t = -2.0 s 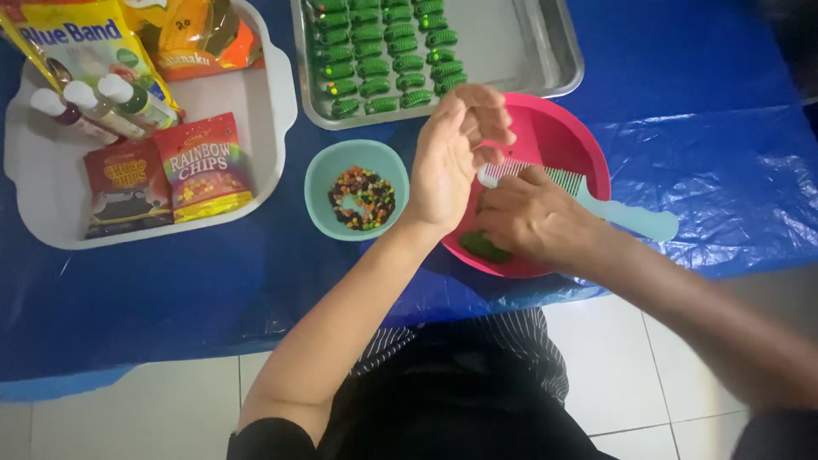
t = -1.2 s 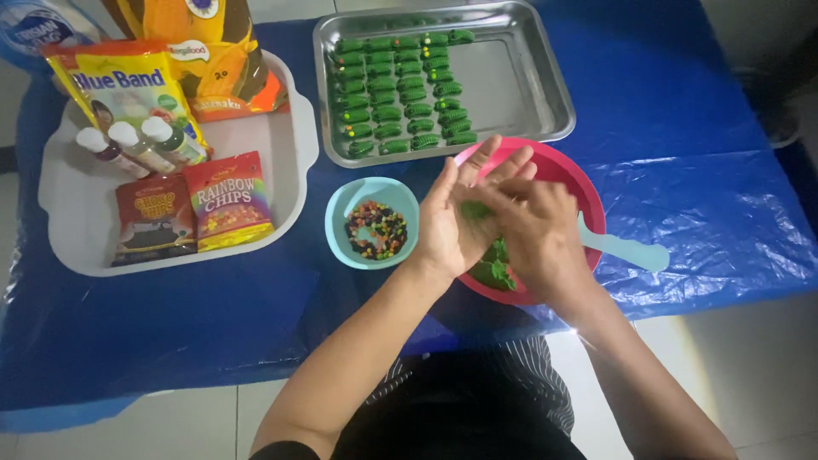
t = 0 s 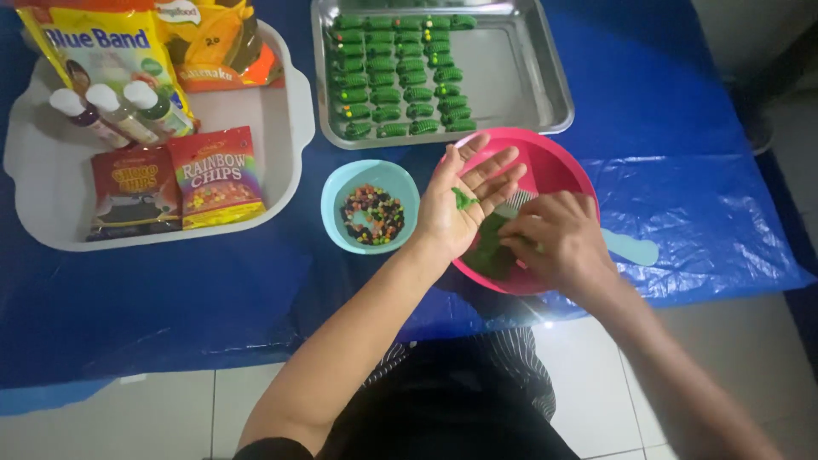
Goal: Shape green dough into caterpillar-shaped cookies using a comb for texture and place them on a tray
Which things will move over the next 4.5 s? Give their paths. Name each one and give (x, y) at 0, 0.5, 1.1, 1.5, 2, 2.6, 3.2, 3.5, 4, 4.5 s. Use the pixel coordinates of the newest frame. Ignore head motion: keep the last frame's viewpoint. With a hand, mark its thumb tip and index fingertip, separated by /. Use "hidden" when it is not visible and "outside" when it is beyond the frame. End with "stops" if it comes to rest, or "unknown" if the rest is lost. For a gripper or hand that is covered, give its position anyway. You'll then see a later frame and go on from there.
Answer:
small green dough piece: (463, 199) (472, 208) (467, 207) (482, 210) hidden hidden hidden hidden hidden hidden
left hand: (449, 143)/(485, 136) (459, 143)/(512, 134) (454, 143)/(504, 128) (438, 151)/(509, 138) (483, 164)/(526, 149) (429, 130)/(493, 135) (431, 258)/(402, 158) (411, 148)/(495, 131) (417, 158)/(502, 150) (408, 155)/(496, 129)
right hand: (504, 241)/(511, 232) (477, 212)/(484, 200) (471, 215)/(483, 204) (482, 220)/(495, 202) (484, 246)/(491, 140) (452, 303)/(436, 178) (470, 189)/(460, 81) (438, 223)/(434, 118) (423, 246)/(405, 132) (421, 241)/(393, 137)

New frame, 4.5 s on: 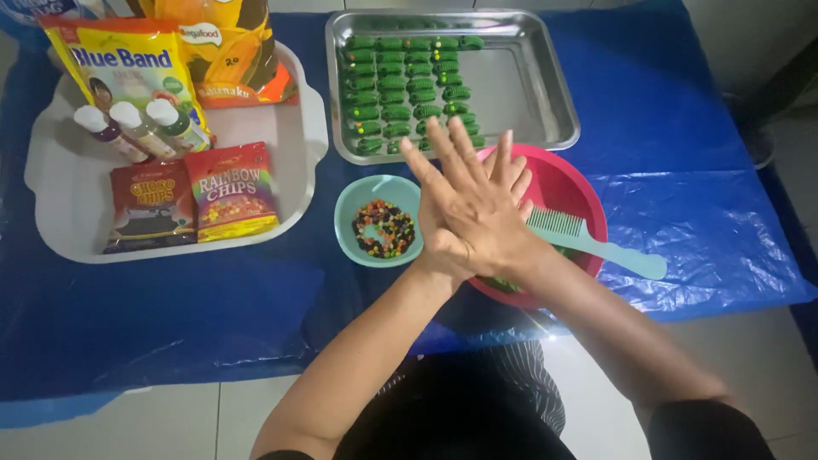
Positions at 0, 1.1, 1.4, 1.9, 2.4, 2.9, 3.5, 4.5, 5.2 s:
light blue comb: (583, 239) (583, 239) (583, 239) (583, 239) (583, 239) (583, 239) (578, 235) (562, 228) (565, 228)
small green dough piece: hidden (472, 219) (476, 219) (483, 218) (481, 202) (519, 170) (530, 166) (524, 207) hidden
left hand: (417, 164)/(503, 140) (441, 155)/(515, 145) (443, 152)/(500, 124) (434, 160)/(501, 156) (412, 162)/(492, 141) (406, 160)/(468, 125) (431, 159)/(465, 127) (471, 176)/(517, 152) (464, 167)/(498, 189)
right hand: (433, 247)/(404, 147) (513, 150)/(456, 72) (437, 247)/(401, 140) (488, 144)/(494, 60) (531, 147)/(517, 122) (507, 186)/(513, 168) (525, 174)/(534, 161) (521, 217)/(528, 204) (479, 191)/(499, 116)

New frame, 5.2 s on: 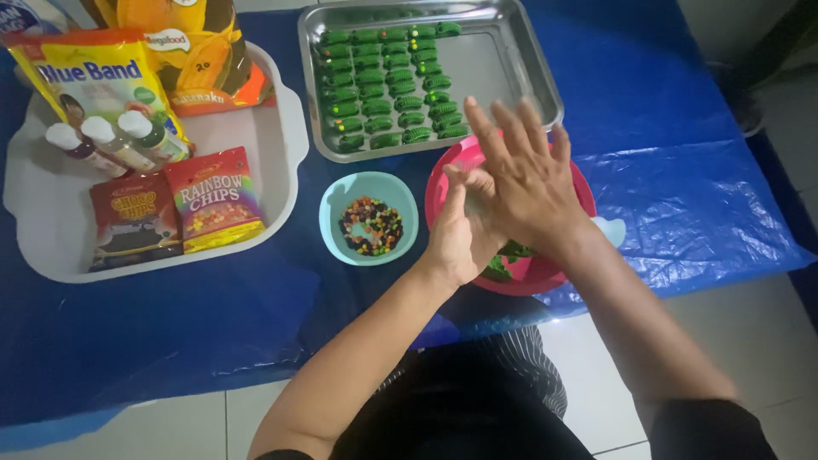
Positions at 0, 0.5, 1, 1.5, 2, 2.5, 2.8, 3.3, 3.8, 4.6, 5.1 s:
light blue comb: (543, 208) (539, 220) (547, 211) (539, 216) (561, 200) (566, 212) stops
small green dough piece: hidden hidden (507, 179) (510, 178) (544, 156) (473, 203) (443, 196) (388, 167) (303, 168) (301, 175) (300, 178)
left hand: (443, 155)/(477, 174) (457, 169)/(523, 161) (451, 164)/(502, 155) (458, 171)/(501, 157) (464, 175)/(471, 137) (418, 164)/(470, 133) (399, 151)/(463, 119) (355, 107)/(405, 75) (267, 112)/(321, 83) (253, 125)/(317, 95) (253, 127)/(316, 97)
right hand: (456, 177)/(472, 101) (485, 144)/(493, 78) (541, 130)/(537, 115) (517, 192)/(515, 174) (555, 167)/(549, 155) (484, 201)/(476, 191) (469, 205)/(462, 179) (405, 178)/(400, 142) (383, 213)/(380, 217) (362, 234)/(368, 235) (360, 224)/(365, 221)

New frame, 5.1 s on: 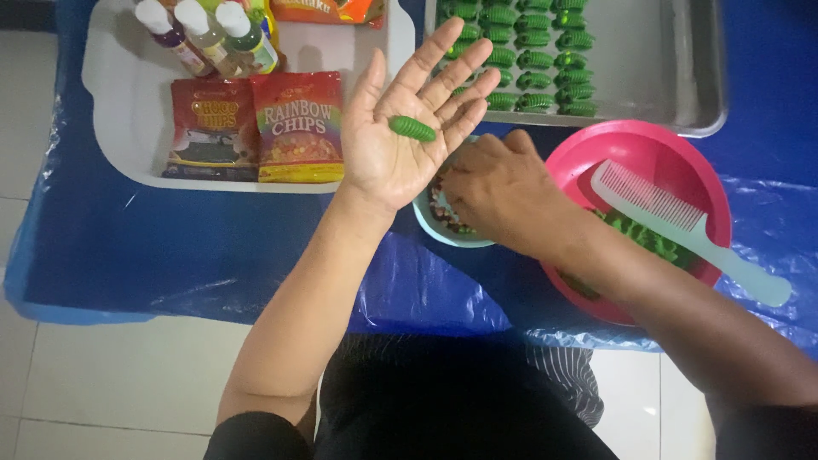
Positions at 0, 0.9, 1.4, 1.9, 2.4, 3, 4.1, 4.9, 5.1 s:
small green dough piece: (413, 129) (431, 140) (433, 139) (407, 121) (410, 124) (439, 139) (445, 144) (446, 138) (446, 134)
left hand: (379, 54)/(457, 30) (396, 79)/(485, 49) (394, 75)/(481, 47) (350, 61)/(434, 17) (354, 58)/(440, 17) (394, 68)/(490, 41) (388, 74)/(468, 46) (363, 72)/(461, 29) (365, 68)/(461, 28)
right hand: (455, 195)/(461, 192) (447, 151)/(441, 152) (457, 146)/(469, 127) (447, 179)/(454, 181) (434, 168)/(450, 173) (457, 131)/(457, 131) (442, 146)/(438, 122) (449, 148)/(440, 114) (456, 136)/(442, 110)

